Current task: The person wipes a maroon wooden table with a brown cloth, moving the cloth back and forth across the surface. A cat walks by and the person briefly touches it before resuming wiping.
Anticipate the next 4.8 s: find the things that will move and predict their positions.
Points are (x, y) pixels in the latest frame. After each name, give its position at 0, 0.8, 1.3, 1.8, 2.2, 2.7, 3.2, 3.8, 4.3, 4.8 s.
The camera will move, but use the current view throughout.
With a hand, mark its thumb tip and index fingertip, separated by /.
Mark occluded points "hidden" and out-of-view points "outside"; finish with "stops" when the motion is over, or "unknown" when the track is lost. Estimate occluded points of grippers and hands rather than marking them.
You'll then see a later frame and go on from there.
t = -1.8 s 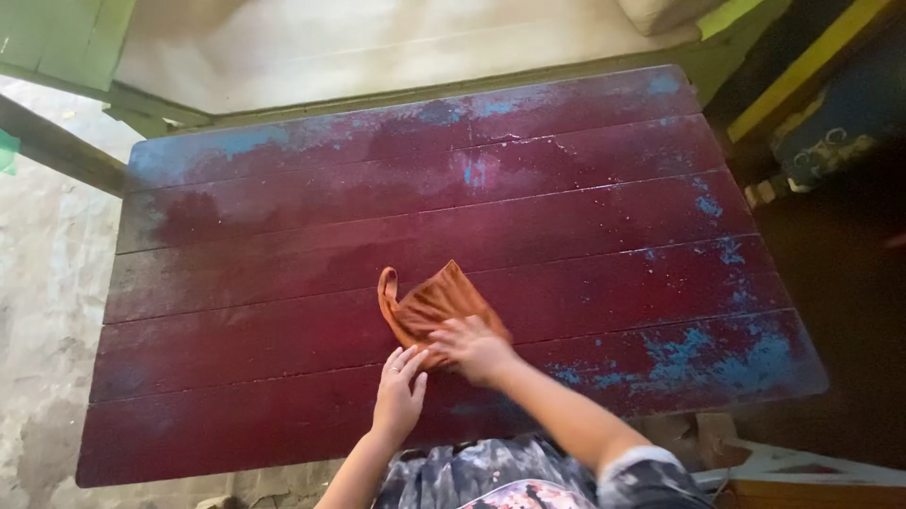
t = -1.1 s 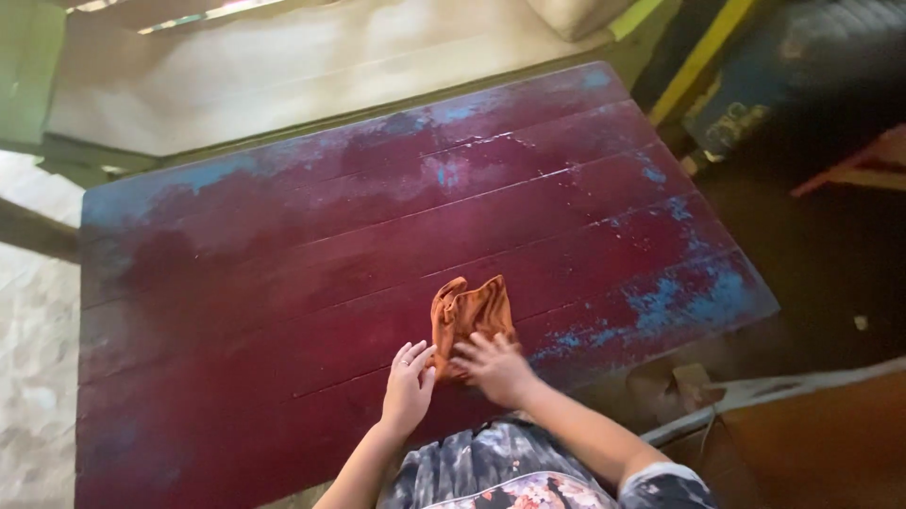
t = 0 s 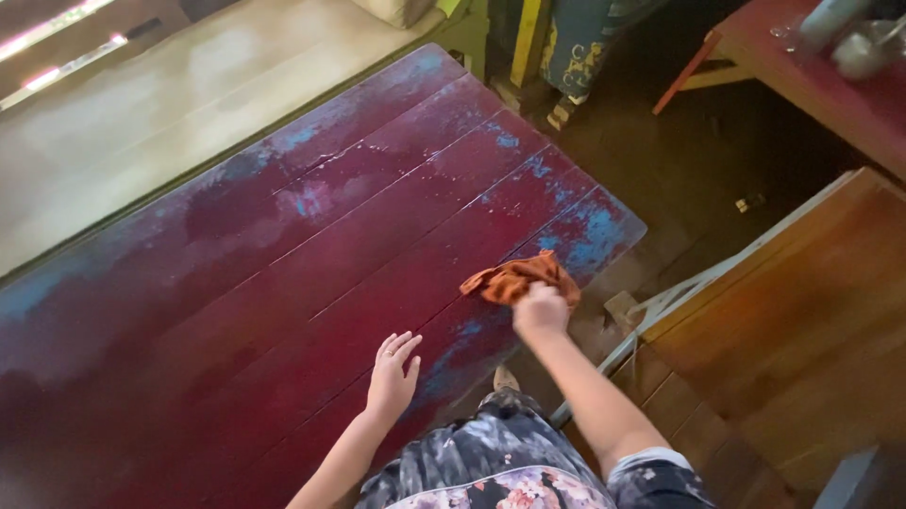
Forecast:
orange-brown cloth: (527, 280) (506, 211) (521, 200) (492, 277) (538, 250) (480, 274) (466, 258) (465, 210) (447, 243) (332, 278)
left hand: (417, 357)/(420, 336) (453, 320)/(448, 300) (452, 324)/(445, 304) (465, 323)/(465, 299) (445, 347)/(449, 323) (445, 334)/(446, 311) (477, 287)/(475, 266) (447, 308)/(438, 290) (474, 253)/(456, 233) (340, 263)/(304, 264)
right hand: (528, 305)/(534, 305) (460, 260)/(465, 211) (526, 219)/(524, 201) (501, 330)/(484, 316) (503, 289)/(512, 288) (491, 297)/(489, 273) (470, 311)/(452, 295) (449, 273)/(441, 238) (483, 245)/(477, 236) (504, 245)/(497, 241)

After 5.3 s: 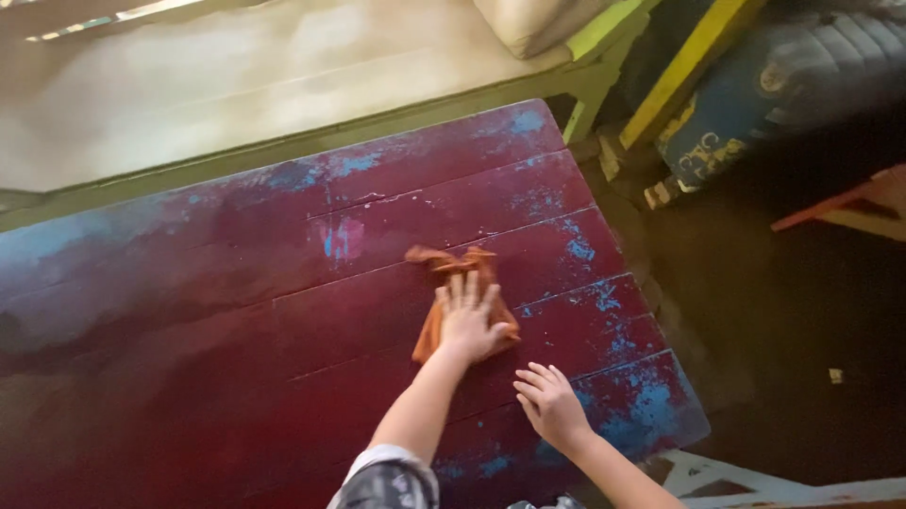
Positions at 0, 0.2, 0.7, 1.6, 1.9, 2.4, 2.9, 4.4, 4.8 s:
orange-brown cloth: (464, 304) (510, 308) (377, 290) (415, 378) (481, 305) (442, 335) (410, 294) (545, 333) (584, 347)
left hand: (509, 328)/(497, 289) (536, 336)/(542, 295) (410, 289)/(381, 266) (381, 394)/(369, 368) (374, 400)/(364, 373) (402, 392)/(394, 363) (388, 400)/(379, 373) (492, 400)/(488, 369) (486, 413)/(480, 380)
right hand: (519, 396)/(512, 385) (543, 399)/(537, 390) (539, 398)/(532, 388) (399, 423)/(376, 378) (474, 337)/(462, 285) (414, 382)/(397, 349) (382, 318)/(375, 292) (509, 363)/(511, 326) (563, 369)/(557, 336)

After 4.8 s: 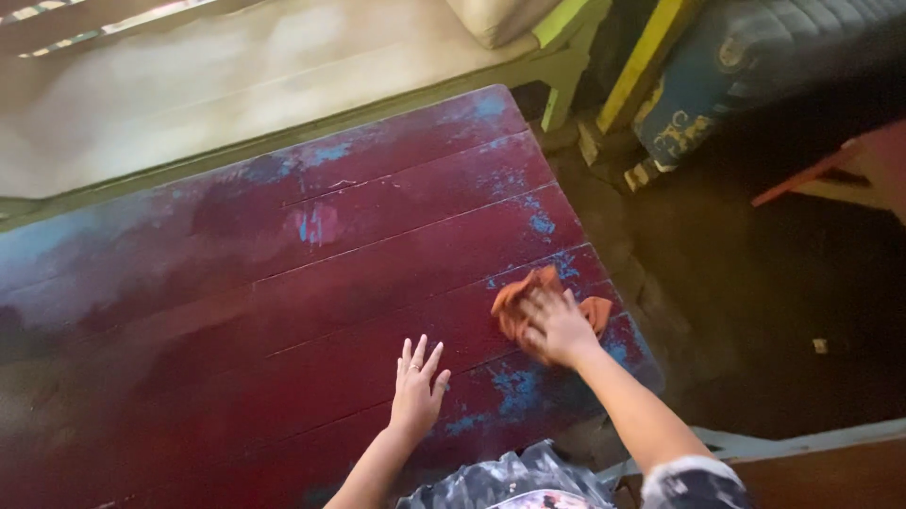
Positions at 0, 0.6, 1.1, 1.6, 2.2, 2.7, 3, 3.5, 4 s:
orange-brown cloth: (542, 311) (518, 341) (462, 344) (488, 295) (484, 256) (439, 258) (446, 266) (528, 289) (505, 324)
left hand: (448, 373)/(442, 344) (453, 382)/(449, 356) (447, 391)/(444, 364) (435, 385)/(431, 361) (403, 387)/(399, 362) (386, 375)/(384, 349) (397, 380)/(393, 355) (434, 381)/(434, 353) (454, 379)/(455, 352)
right hand: (523, 332)/(517, 302) (501, 383)/(493, 349) (442, 392)/(433, 355) (451, 305)/(462, 275) (451, 269)/(461, 244) (419, 278)/(422, 252) (420, 293)/(423, 268) (501, 311)/(510, 283) (489, 364)/(490, 334)

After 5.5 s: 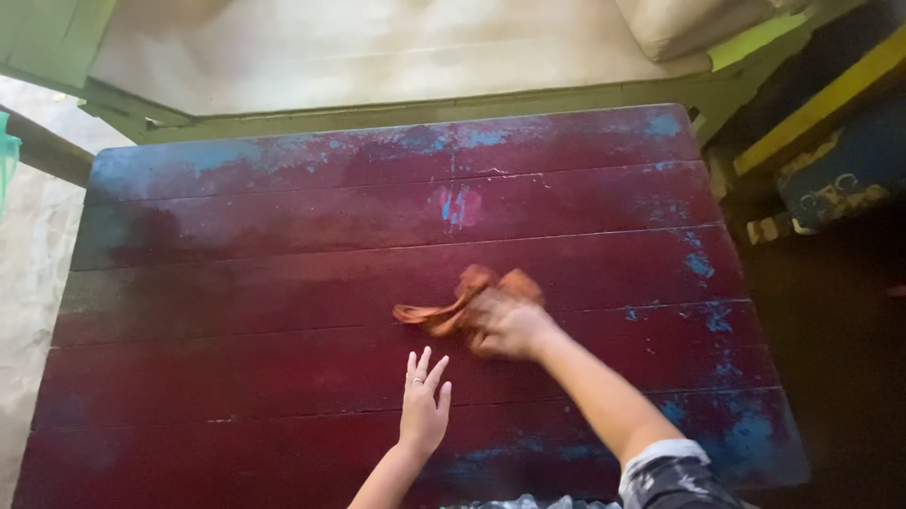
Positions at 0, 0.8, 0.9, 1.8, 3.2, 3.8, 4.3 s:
orange-brown cloth: (477, 304) (416, 319) (409, 297) (316, 289) (392, 331) (486, 353) (528, 298)
left hand: (447, 384)/(448, 359) (470, 331)/(449, 296) (452, 306)/(439, 275) (352, 289)/(330, 266) (419, 332)/(396, 305) (485, 350)/(489, 326) (421, 370)/(418, 345)
right hand: (475, 342)/(464, 318) (488, 340)/(490, 324) (491, 339)/(490, 325) (485, 355)/(483, 347) (547, 381)/(543, 373) (523, 347)/(522, 327) (525, 308)/(524, 278)

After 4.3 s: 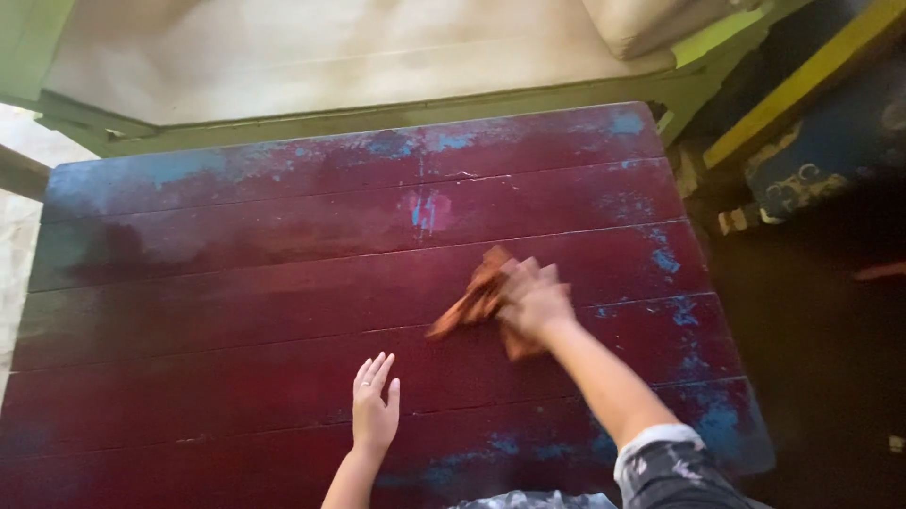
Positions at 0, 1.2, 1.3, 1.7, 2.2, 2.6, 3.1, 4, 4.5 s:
orange-brown cloth: (501, 301) (473, 379) (522, 393) (556, 329) (626, 334) (569, 366) (519, 337) (490, 368) (572, 334)
left hand: (396, 380)/(392, 355) (462, 380)/(464, 354) (469, 382)/(471, 356) (500, 398)/(505, 374) (518, 402)/(524, 377) (521, 400)/(526, 374) (506, 392)/(508, 367) (466, 389)/(465, 364) (520, 399)/(525, 373)
right hand: (498, 312)/(497, 281) (469, 431)/(459, 389) (520, 424)/(504, 391) (534, 349)/(541, 322) (601, 347)/(604, 325) (556, 413)/(559, 382) (499, 386)/(495, 355) (475, 406)/(468, 384) (534, 372)/(546, 347)

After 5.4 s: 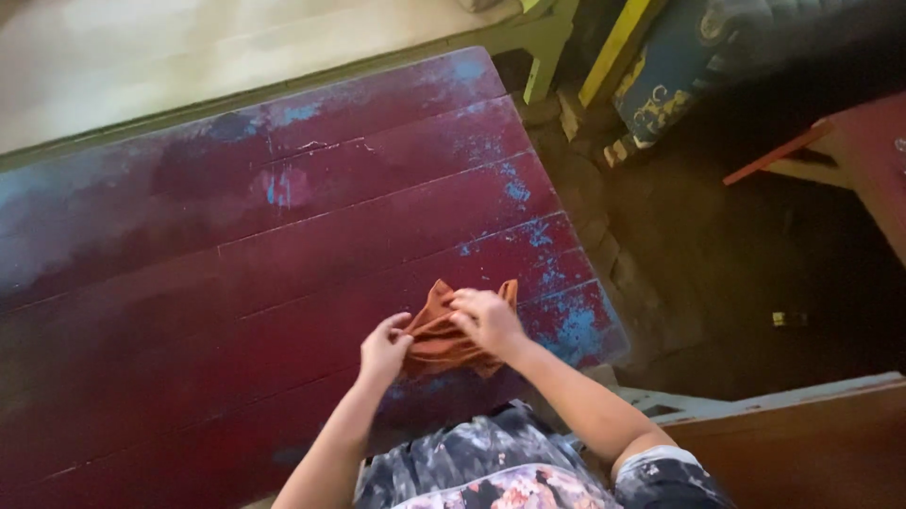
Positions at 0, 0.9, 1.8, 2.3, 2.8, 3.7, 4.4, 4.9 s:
orange-brown cloth: (454, 331) (421, 329) (477, 318) (442, 312) (503, 242) (470, 290) (489, 286) (554, 318)
left hand: (412, 337)/(408, 315) (404, 357)/(397, 333) (399, 346)/(396, 319) (421, 351)/(424, 322) (399, 359)/(397, 333) (430, 350)/(433, 324) (437, 356)/(443, 330) (403, 377)/(410, 349)
right hand: (450, 316)/(452, 309) (418, 353)/(400, 322) (480, 331)/(464, 314) (416, 353)/(408, 318) (449, 260)/(469, 223) (449, 317)/(441, 288) (456, 320)/(466, 284) (522, 332)/(534, 305)

